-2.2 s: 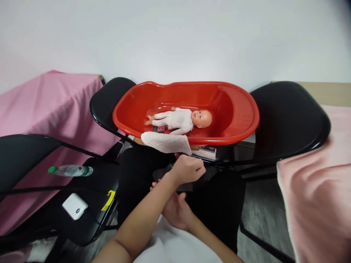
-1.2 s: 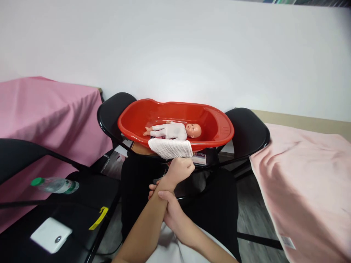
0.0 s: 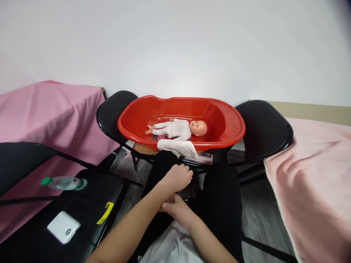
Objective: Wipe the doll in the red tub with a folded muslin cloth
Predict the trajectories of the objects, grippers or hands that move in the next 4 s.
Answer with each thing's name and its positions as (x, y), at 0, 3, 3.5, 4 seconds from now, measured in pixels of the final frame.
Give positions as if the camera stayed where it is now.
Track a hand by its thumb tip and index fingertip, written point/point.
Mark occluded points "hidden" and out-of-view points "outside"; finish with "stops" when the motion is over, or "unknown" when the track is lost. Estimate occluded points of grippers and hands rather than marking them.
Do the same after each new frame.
white muslin cloth: (178, 148) (188, 184) (177, 179) (178, 171)
left hand: (192, 178)/(189, 176) (180, 179)/(179, 177) (164, 178)/(170, 177) (152, 164)/(156, 163)
right hand: (161, 208)/(157, 195) (201, 175)/(197, 175) (197, 170)/(188, 172) (203, 154)/(195, 152)

